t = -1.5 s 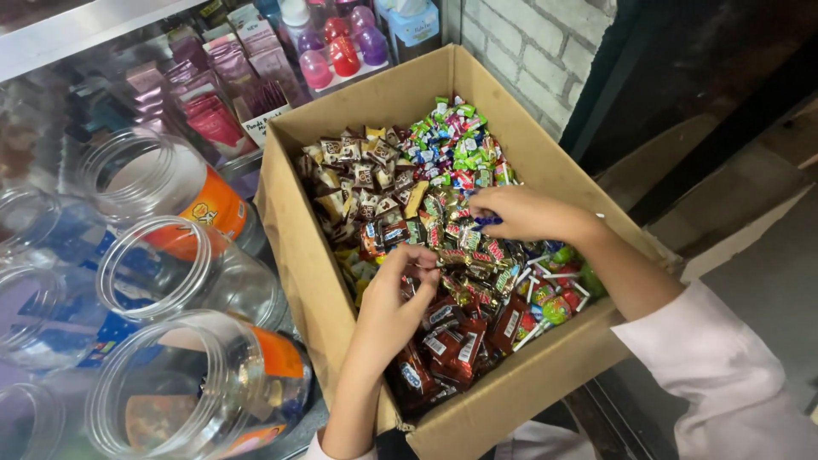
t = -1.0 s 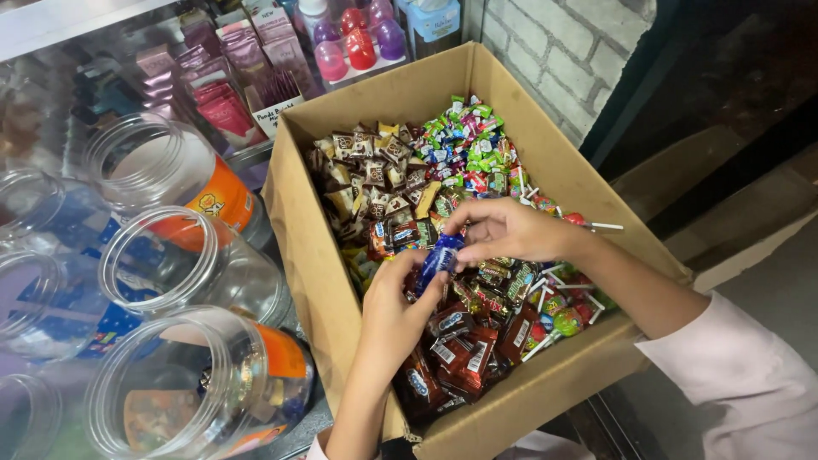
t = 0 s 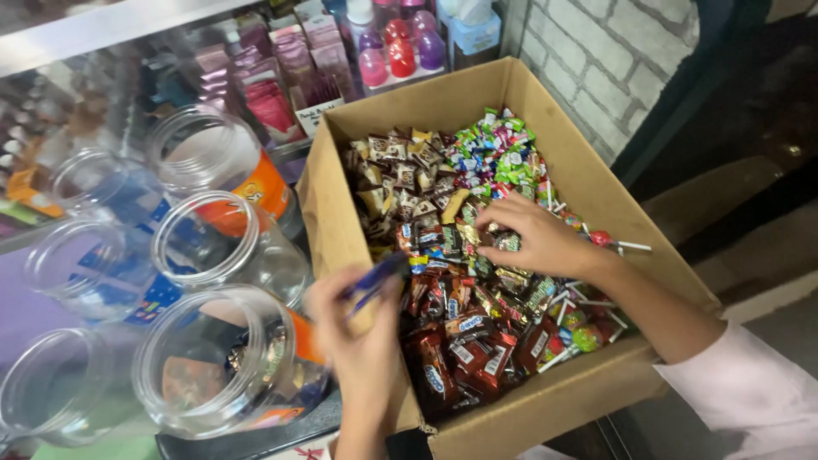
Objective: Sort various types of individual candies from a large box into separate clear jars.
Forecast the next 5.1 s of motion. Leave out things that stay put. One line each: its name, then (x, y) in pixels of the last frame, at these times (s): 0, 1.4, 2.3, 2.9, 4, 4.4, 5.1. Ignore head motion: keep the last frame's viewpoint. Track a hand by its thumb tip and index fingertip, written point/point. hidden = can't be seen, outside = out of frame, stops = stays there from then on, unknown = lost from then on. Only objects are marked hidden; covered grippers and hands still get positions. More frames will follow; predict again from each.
gold wrapped candy with red lettering: hidden hidden hidden hidden (470, 275) (452, 290) hidden
left hand: (390, 291)/(358, 279) (247, 336)/(212, 322) (472, 293)/(447, 266) (465, 284)/(445, 268) (402, 328)/(377, 299) (451, 300)/(432, 285) (319, 314)/(296, 293)
right hand: (481, 257)/(483, 236) (496, 268)/(489, 250) (472, 290)/(462, 264) (516, 291)/(511, 266) (470, 290)/(465, 263) (465, 302)/(459, 272) (485, 312)/(500, 289)

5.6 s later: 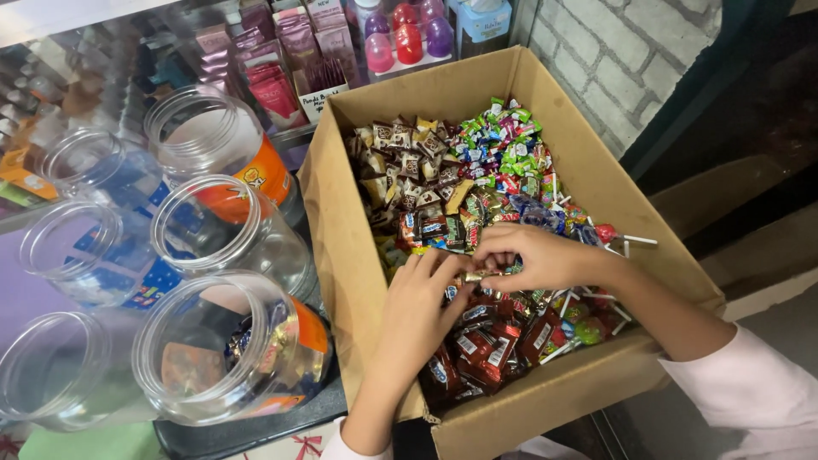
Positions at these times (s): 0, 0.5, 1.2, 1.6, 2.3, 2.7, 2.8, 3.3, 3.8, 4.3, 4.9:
gold wrapped candy: (476, 275) (463, 277) (456, 279) (449, 276) hidden hidden hidden hidden hidden hidden hidden
dark and gold wrapped candy: hidden hidden hidden hidden (480, 269) (481, 284) (482, 286) (212, 342) hidden hidden hidden
left hand: (468, 291)/(468, 263) (465, 289)/(456, 269) (457, 294)/(443, 277) (454, 290)/(438, 271) (270, 351)/(225, 309) (476, 301)/(475, 269) (475, 303)/(474, 273) (229, 356)/(195, 340) (476, 287)/(469, 265) (468, 293)/(466, 271) (469, 286)/(457, 264)
right hand: (489, 286)/(485, 269) (483, 279)/(473, 272) (520, 256)/(501, 231) (502, 271)/(500, 249) (493, 282)/(492, 262) (492, 290)/(493, 274) (492, 291)/(493, 273) (493, 283)/(493, 262) (515, 283)/(501, 262) (526, 287)/(505, 264) (495, 270)/(492, 256)

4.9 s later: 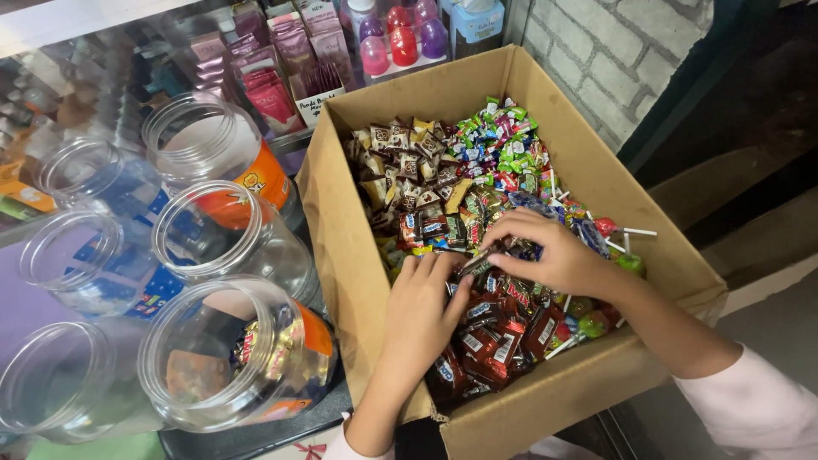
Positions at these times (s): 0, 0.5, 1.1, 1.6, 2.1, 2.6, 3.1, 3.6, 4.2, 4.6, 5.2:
brown wrapped candy with green lettering: (478, 262) (467, 255) (458, 256) (228, 334) hidden hidden hidden hidden hidden hidden hidden
dark brown wrapped candy: hidden hidden hidden (492, 238) (486, 259) (267, 334) hidden hidden hidden hidden hidden
left hand: (469, 283)/(456, 261) (459, 277)/(445, 266) (452, 279)/(437, 266) (241, 354)/(208, 349) (475, 277)/(467, 242) (293, 337)/(262, 316) (444, 286)/(435, 257) (475, 278)/(472, 255) (475, 274)/(467, 258) (472, 275)/(461, 264) (466, 274)/(456, 258)
right hand: (495, 265)/(491, 251) (491, 257)/(493, 248) (499, 256)/(494, 234) (498, 253)/(491, 231) (494, 268)/(493, 245) (498, 265)/(499, 232) (504, 265)/(491, 247) (535, 305)/(497, 279) (495, 268)/(485, 246) (543, 298)/(530, 239) (511, 262)/(505, 243)

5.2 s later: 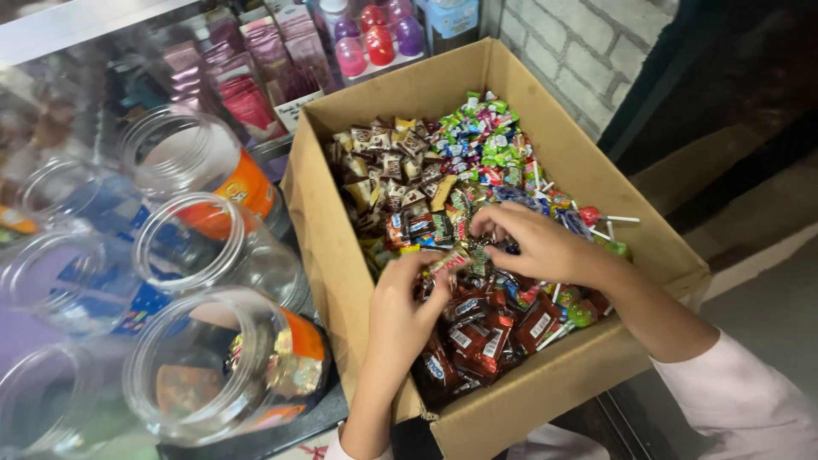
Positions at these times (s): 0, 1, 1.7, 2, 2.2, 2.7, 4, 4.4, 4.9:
dark brown wrapped candy: hidden (472, 268) (238, 347) hidden hidden hidden hidden hidden hidden
gold wrapped candy: hidden hidden hidden hidden hidden hidden (440, 241) (438, 245) (368, 279)
left hand: (442, 274)/(432, 258) (468, 301)/(451, 268) (271, 332)/(229, 314) (441, 278)/(427, 251) (457, 270)/(450, 249) (441, 266)/(441, 251) (426, 263)/(416, 257) (424, 267)/(414, 259) (351, 316)/(332, 305)
right hand: (491, 257)/(483, 239) (493, 262)/(481, 247) (495, 229)/(489, 210) (478, 245)/(473, 230) (475, 251)/(466, 231) (471, 236)/(456, 221) (464, 239)/(430, 234) (461, 225)/(452, 212) (474, 233)/(467, 226)

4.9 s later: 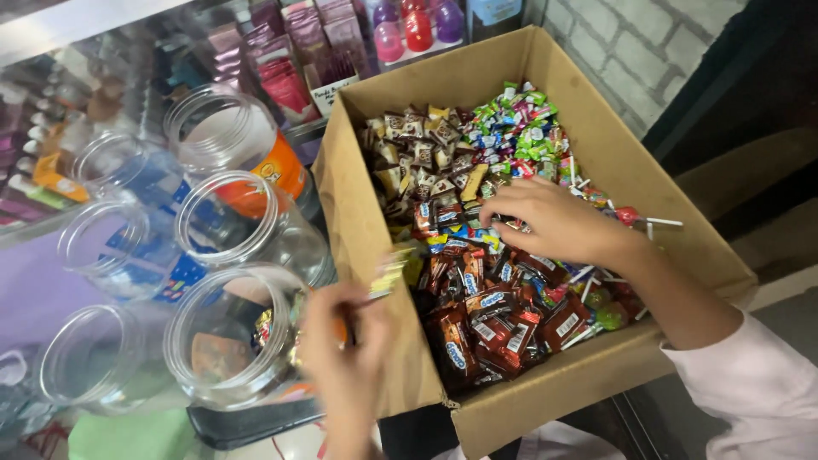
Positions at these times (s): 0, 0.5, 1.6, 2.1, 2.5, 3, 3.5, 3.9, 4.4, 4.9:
brown wrapped candy with green lettering: (507, 222) (477, 246) hidden hidden hidden hidden hidden hidden hidden hidden
blue wrapped candy: hidden hidden hidden (548, 200) (515, 224) (486, 252) (487, 254) (449, 258) (359, 294) (256, 334)
blue wrapped candy: hidden hidden hidden hidden hidden hidden (530, 201) (501, 215) (477, 230) (476, 264)
left hand: (371, 308)/(353, 295) (372, 317)/(351, 290) (374, 291)/(353, 260) (488, 262)/(481, 240) (484, 261)/(471, 234) (477, 266)/(465, 250) (474, 267)/(463, 252) (431, 289)/(414, 271) (309, 320)/(270, 300) (464, 286)/(449, 269)
right hand: (498, 232)/(491, 225) (497, 247)/(474, 231) (502, 212)/(494, 198) (558, 210)/(552, 183) (520, 232)/(517, 217) (508, 231)/(496, 206) (540, 217)/(548, 192) (509, 232)/(503, 220) (492, 240)/(486, 219) (492, 273)/(479, 253)

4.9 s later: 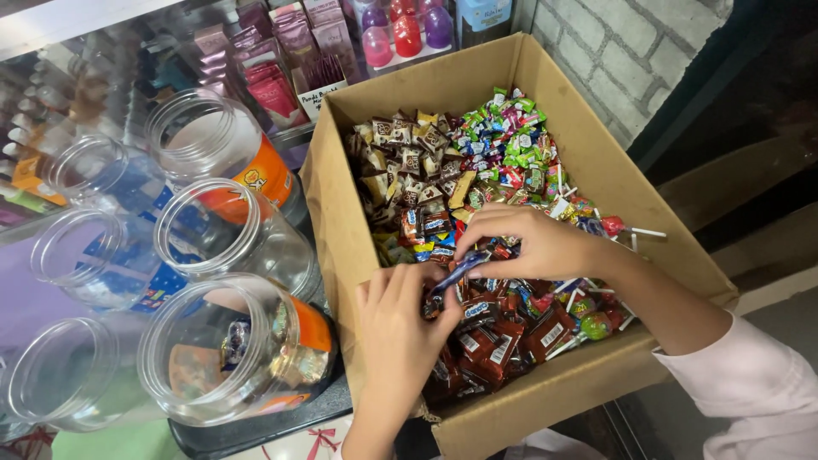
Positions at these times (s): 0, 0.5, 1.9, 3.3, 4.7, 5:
blue wrapped candy: (460, 270) (218, 342) (235, 344) (235, 344) hidden hidden
gold wrapped candy: hidden hidden (458, 270) (183, 346) hidden hidden
gold wrapped candy: hidden hidden hidden (481, 225) (225, 315) hidden
left hand: (449, 292)/(434, 275) (226, 358)/(189, 358) (465, 286)/(461, 261) (209, 356)/(160, 354) (250, 313)/(207, 305) (419, 288)/(404, 263)
right hand: (477, 279)/(463, 258) (480, 218)/(474, 210) (477, 278)/(470, 266) (477, 247)/(473, 216) (515, 218)/(510, 197) (542, 229)/(520, 211)

